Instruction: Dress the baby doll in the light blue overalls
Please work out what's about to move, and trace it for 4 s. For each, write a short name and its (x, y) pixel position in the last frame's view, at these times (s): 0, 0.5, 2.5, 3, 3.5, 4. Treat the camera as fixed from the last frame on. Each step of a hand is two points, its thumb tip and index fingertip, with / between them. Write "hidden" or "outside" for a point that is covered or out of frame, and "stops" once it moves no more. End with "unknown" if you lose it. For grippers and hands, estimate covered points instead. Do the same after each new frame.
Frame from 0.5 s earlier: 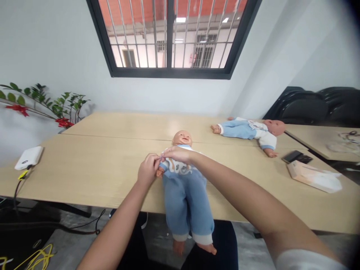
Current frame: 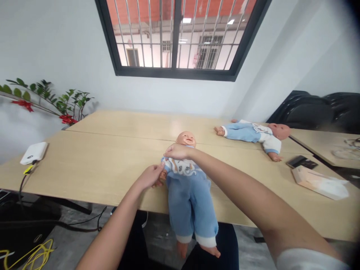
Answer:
baby doll in white shirt: (185, 165) (183, 167) (189, 159) (191, 157) (190, 157) (187, 155)
light blue overalls: (190, 195) (189, 196) hidden (190, 195) (189, 190) (188, 184)
left hand: (165, 161)/(164, 173) (169, 169)/(163, 172) (156, 167)/(152, 174) (153, 159)/(150, 169) (155, 164)/(152, 166) (155, 160)/(152, 157)

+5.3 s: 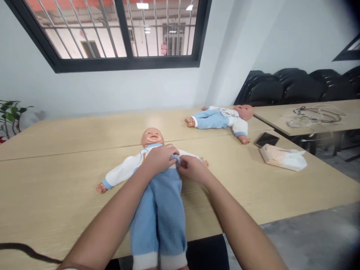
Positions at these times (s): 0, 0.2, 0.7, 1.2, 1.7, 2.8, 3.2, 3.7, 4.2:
baby doll in white shirt: (153, 151) (153, 151) (153, 151) (152, 157) (151, 159) (149, 154) (146, 154) (145, 156) (143, 156)
light blue overalls: (160, 198) (160, 199) (159, 198) (159, 203) (155, 208) (155, 201) stops
left hand: (175, 160)/(178, 156) (176, 167)/(174, 165) (174, 167)/(168, 165) (178, 180)/(177, 172) (176, 182)/(169, 181) (169, 159)/(174, 158) (171, 158)/(174, 157) (168, 153)/(171, 155) (165, 156)/(167, 157)
right hand: (180, 166)/(181, 167) (181, 166)/(181, 165) (179, 168)/(180, 171) (179, 173)/(178, 173) (181, 166)/(180, 167) (191, 154)/(198, 136) (180, 150)/(183, 136) (173, 164)/(165, 159) (172, 159)/(171, 161)

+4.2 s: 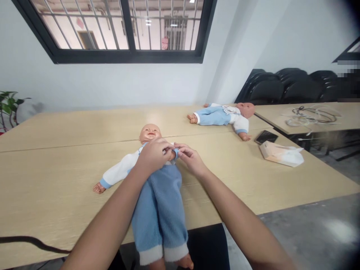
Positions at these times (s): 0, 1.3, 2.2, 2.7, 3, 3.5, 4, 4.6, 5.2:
baby doll in white shirt: (150, 149) (156, 155) (173, 156) (172, 156) (173, 156) (171, 159) (172, 160) (175, 157) (175, 157)
light blue overalls: (158, 192) (157, 203) (160, 197) (162, 197) (167, 199) (170, 198) (176, 194) stops
left hand: (171, 150)/(172, 151) (166, 174)/(170, 172) (152, 167)/(155, 157) (161, 170)/(162, 160) (176, 176)/(177, 165) (181, 177)/(182, 167) (192, 187)/(192, 178) (149, 159)/(154, 147) (161, 153)/(167, 149)
right hand: (178, 152)/(177, 155) (184, 152)/(183, 157) (185, 151)/(175, 149) (182, 157)/(179, 157) (178, 166)/(178, 162) (193, 181)/(191, 182) (197, 160)/(189, 159) (209, 169)/(192, 157) (187, 156)/(182, 153)

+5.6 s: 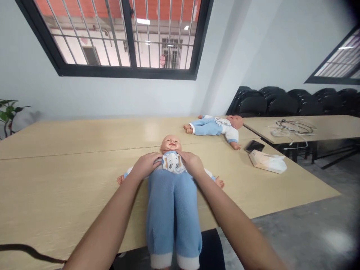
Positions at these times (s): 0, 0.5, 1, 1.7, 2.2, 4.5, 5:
baby doll in white shirt: (172, 163) (175, 165) (174, 164) (166, 157) (162, 156) (162, 152) (146, 152)
light blue overalls: (173, 197) (176, 200) (175, 198) (168, 186) (165, 185) (159, 176) (127, 175)
left hand: (161, 162)/(165, 158) (163, 159)/(164, 160) (158, 154)/(160, 148) (167, 164)/(168, 155) (162, 161)/(163, 151) (135, 178)/(157, 182) (112, 167)/(125, 177)
right hand: (180, 159)/(177, 153) (190, 162)/(182, 158) (185, 159)/(182, 160) (170, 152)/(172, 151) (167, 162)/(165, 152) (169, 157)/(168, 157) (155, 159)/(154, 159)

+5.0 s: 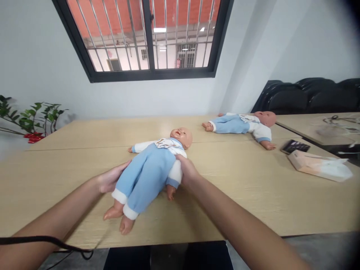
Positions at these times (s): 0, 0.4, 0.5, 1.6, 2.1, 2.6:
baby doll in white shirt: (166, 147) (140, 145) (138, 146) (105, 132) (98, 130) hidden
light blue overalls: (147, 170) (110, 153) (105, 152) (82, 136) (79, 133) hidden
left hand: (134, 160)/(145, 172) (129, 166)/(133, 148) (131, 161)/(135, 147) (111, 131)/(114, 129) (110, 133)/(102, 137) unknown

